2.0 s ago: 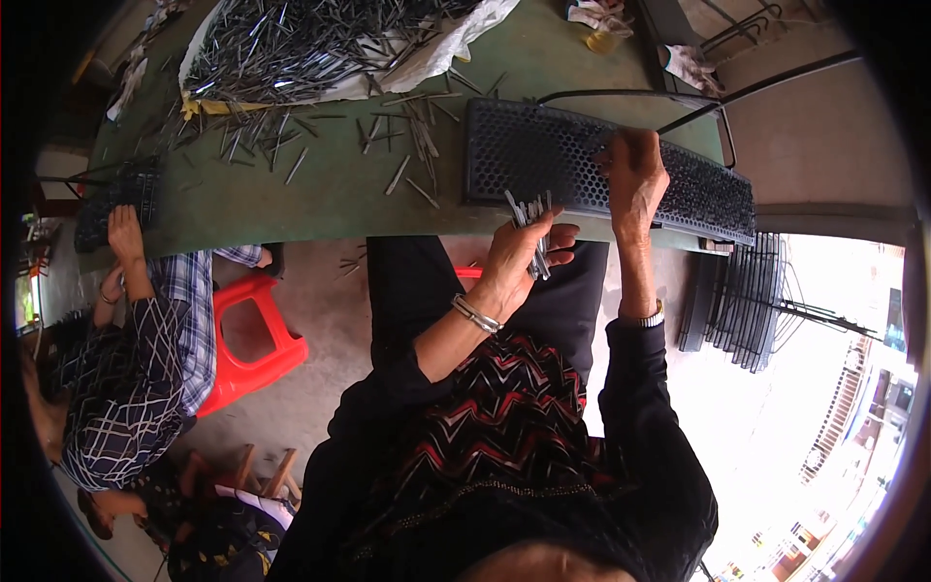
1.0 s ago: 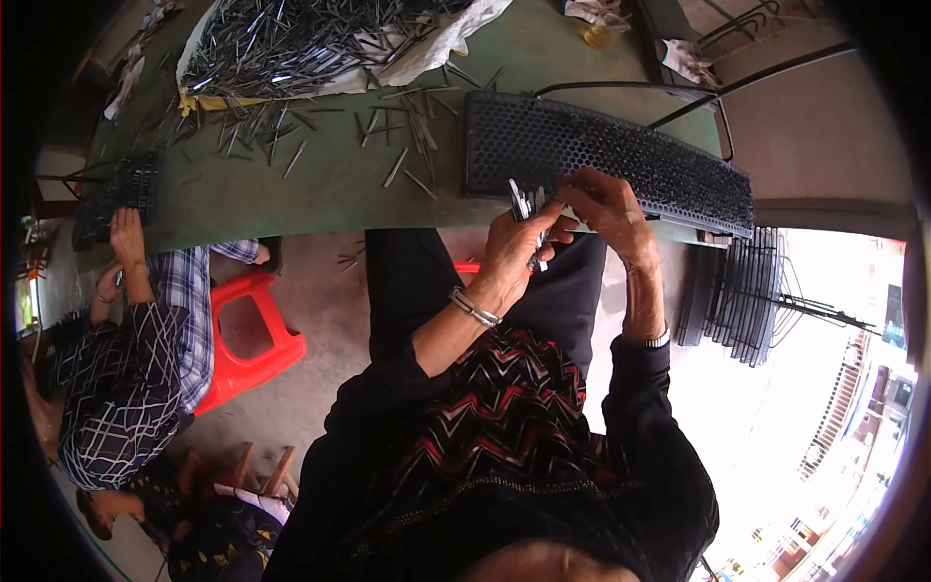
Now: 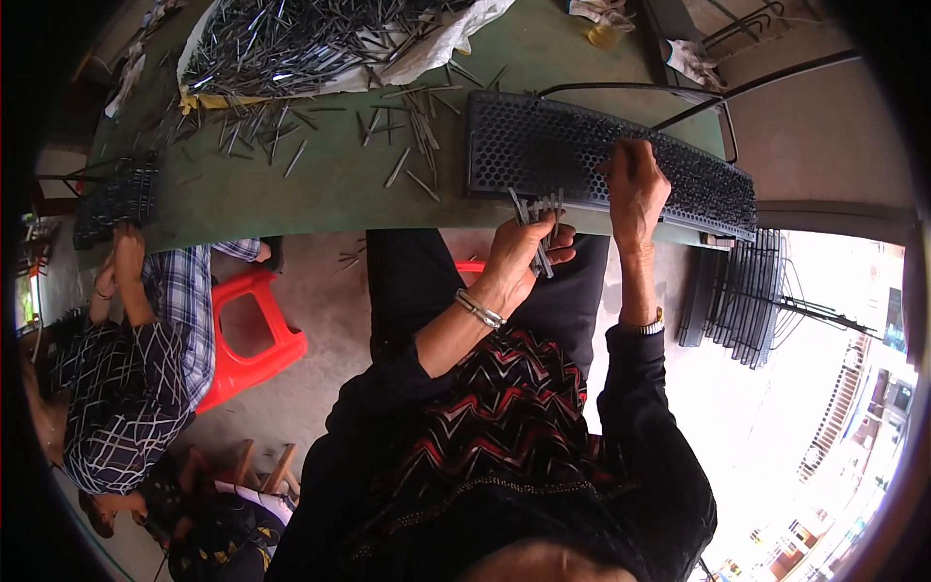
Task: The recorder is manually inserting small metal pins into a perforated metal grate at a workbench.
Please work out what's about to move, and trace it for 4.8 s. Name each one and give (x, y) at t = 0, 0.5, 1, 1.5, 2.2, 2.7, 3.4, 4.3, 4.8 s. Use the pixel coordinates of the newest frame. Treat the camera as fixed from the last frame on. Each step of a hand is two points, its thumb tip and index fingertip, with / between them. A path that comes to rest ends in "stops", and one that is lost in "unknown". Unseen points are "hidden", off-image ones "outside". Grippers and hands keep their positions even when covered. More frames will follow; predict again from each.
left hand: (552, 213)/(559, 216) (553, 209)/(560, 216) (562, 214)/(566, 222) (552, 209)/(561, 215) (560, 214)/(563, 217) (569, 220)/(572, 224) (569, 210)/(577, 223) (577, 235)/(578, 238) (576, 230)/(582, 245)
right hand: (620, 147)/(619, 143) (601, 150)/(605, 136) (576, 204)/(573, 205) (626, 170)/(622, 169) (623, 159)/(622, 157) (593, 194)/(588, 189) (644, 182)/(639, 180) (576, 216)/(572, 212) (586, 214)/(582, 216)

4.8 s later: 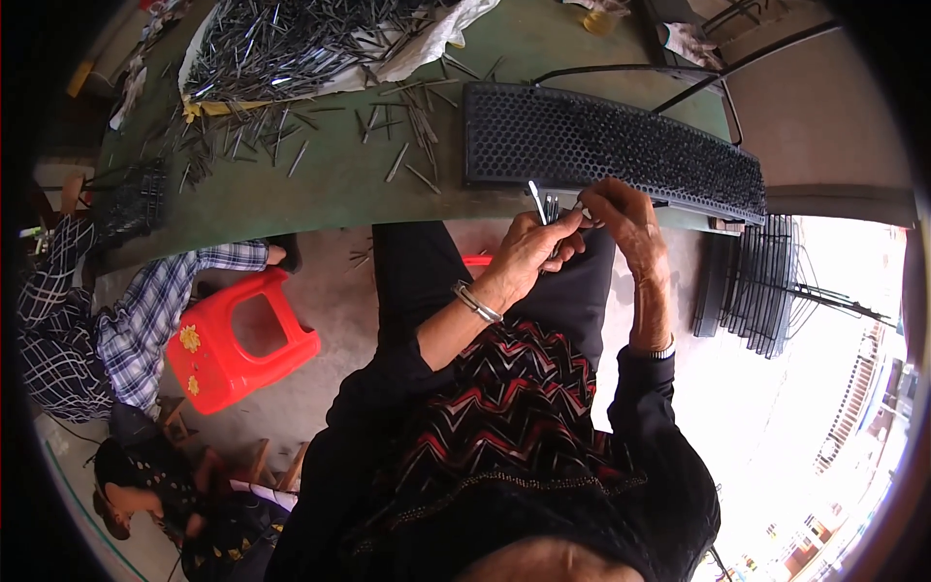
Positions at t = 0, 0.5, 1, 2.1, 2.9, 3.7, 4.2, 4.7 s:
bunch of metal pins: (547, 214) (549, 214) (539, 209) (548, 214) (531, 195) (524, 183) (525, 183) (518, 180)
small metal pin: (585, 212) (585, 211) (604, 195) hidden hidden hidden hidden hidden
left hand: (579, 212)/(587, 229) (580, 210)/(588, 233) (572, 199)/(581, 220) (578, 207)/(590, 218) (559, 178)/(572, 190) (548, 171)/(565, 182) (558, 176)/(565, 182) (545, 159)/(558, 174)
right hand: (589, 197)/(586, 200) (594, 202)/(590, 208) (631, 189)/(625, 190) (628, 176)/(630, 167) (606, 100)/(607, 98) (575, 97)/(579, 92) (565, 161)/(561, 161) (582, 153)/(580, 142)

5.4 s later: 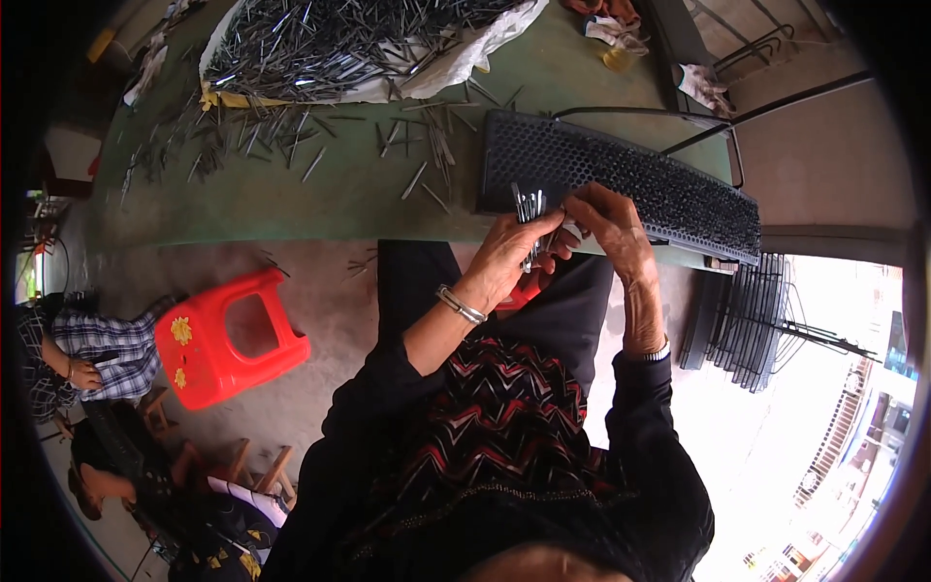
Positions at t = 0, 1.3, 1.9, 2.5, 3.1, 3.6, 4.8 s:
bunch of metal pins: (531, 215) (533, 226) (539, 231) (532, 227) (526, 228) (535, 242) (543, 231)
small metal pin: hidden hidden hidden (572, 223) (611, 173) hidden hidden
left hand: (562, 213)/(569, 223) (554, 214)/(565, 228) (566, 226)/(575, 234) (561, 227)/(572, 237) (554, 224)/(561, 235) (557, 230)/(571, 238) (568, 231)/(575, 242)
right hand: (573, 204)/(570, 207) (596, 144)/(599, 140) (578, 217)/(573, 216) (584, 213)/(578, 214) (630, 170)/(624, 169) (611, 152)/(613, 151) (586, 219)/(581, 216)

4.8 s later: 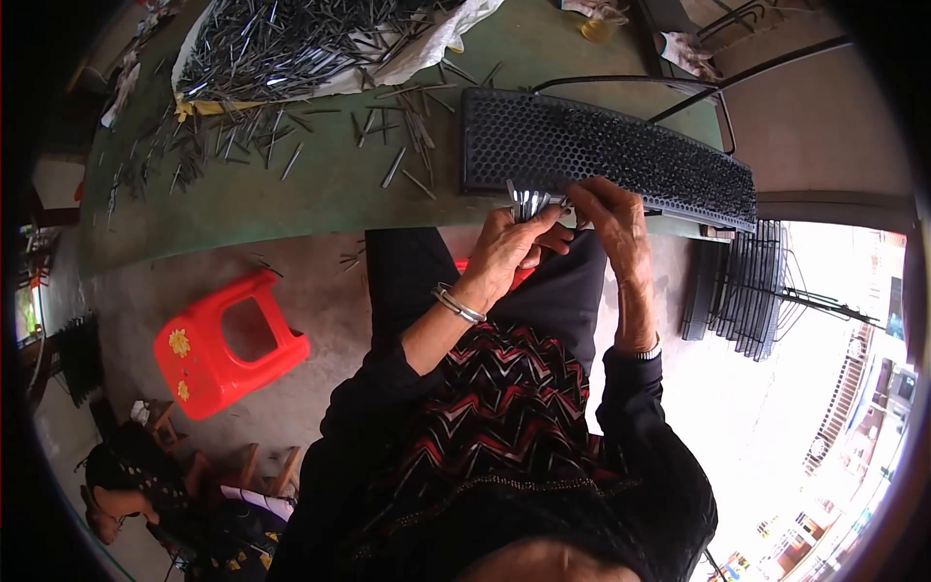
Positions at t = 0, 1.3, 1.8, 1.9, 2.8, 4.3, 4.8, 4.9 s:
right hand: (575, 193)/(569, 190) (626, 145)/(619, 139) (620, 144)/(615, 137) (617, 144)/(614, 138) (600, 143)/(599, 132) (581, 180)/(580, 172) (582, 199)/(579, 198) (604, 186)/(598, 185)

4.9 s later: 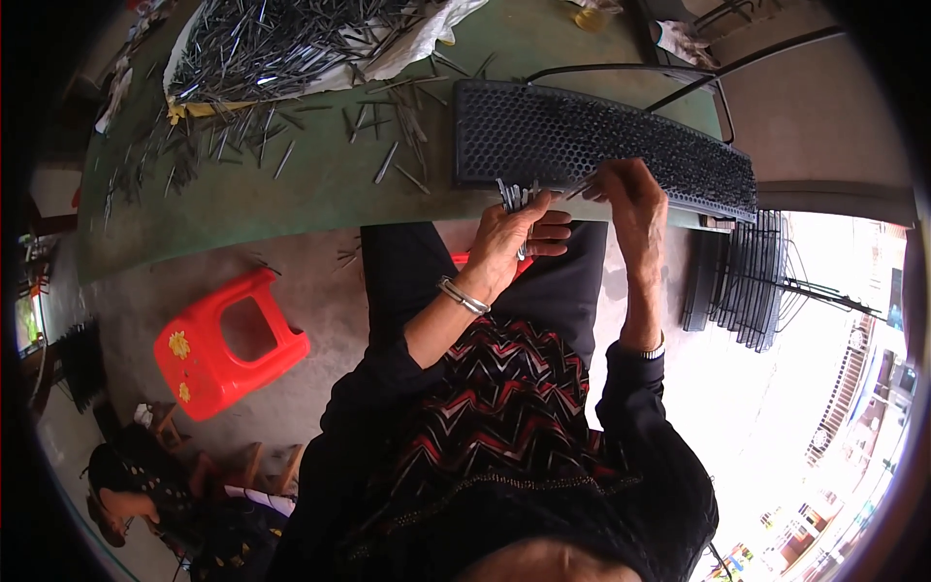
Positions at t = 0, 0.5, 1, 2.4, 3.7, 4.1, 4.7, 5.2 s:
bunch of metal pins: (518, 205) (528, 213) (530, 206) (540, 215) stops
left hand: (551, 194)/(561, 200) (548, 200)/(558, 200) (550, 200)/(565, 208) (566, 206)/(578, 211) (570, 217)/(574, 230) stops
right hand: (599, 177)/(593, 175) (620, 146)/(618, 145) (603, 145)/(605, 138) (596, 181)/(597, 170) (611, 174)/(613, 165) (589, 216)/(586, 212) (618, 167)/(616, 166) (591, 193)/(595, 187)

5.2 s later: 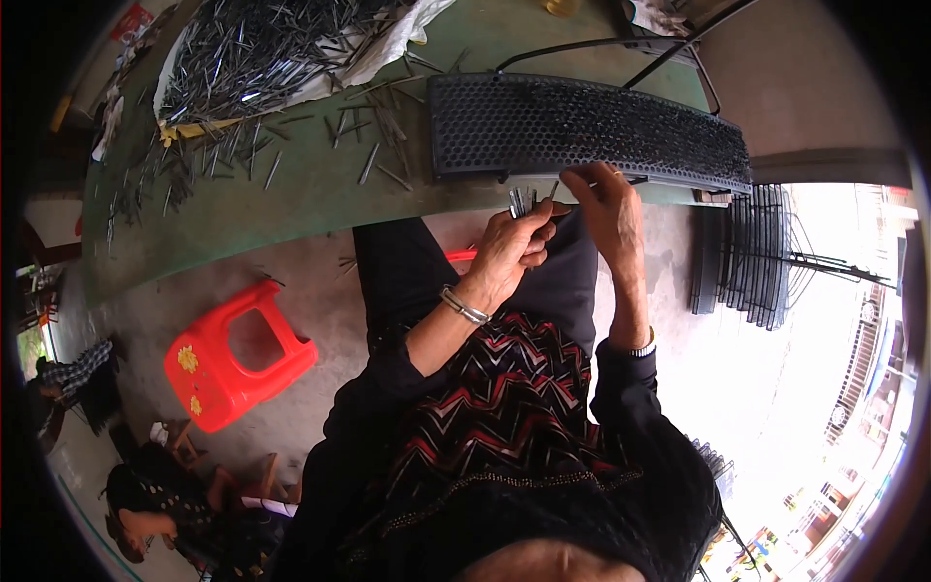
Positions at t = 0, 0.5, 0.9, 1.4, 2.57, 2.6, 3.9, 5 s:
bunch of metal pins: (522, 208) (529, 208) (525, 210) (524, 213) (527, 211) (527, 209) (490, 165) (480, 164)
left hand: (550, 202)/(563, 213) (549, 201)/(564, 214) (550, 207)/(566, 215) (551, 208)/(561, 221) (550, 205)/(570, 220) (550, 205)/(569, 220) (511, 160)/(523, 174) (503, 159)/(521, 165)
right hand: (575, 175)/(579, 169) (616, 156)/(616, 153) (603, 163)/(603, 158) (565, 206)/(565, 205) (590, 159)/(591, 158) (588, 162)/(589, 160) (523, 79)/(530, 75) (560, 84)/(560, 83)

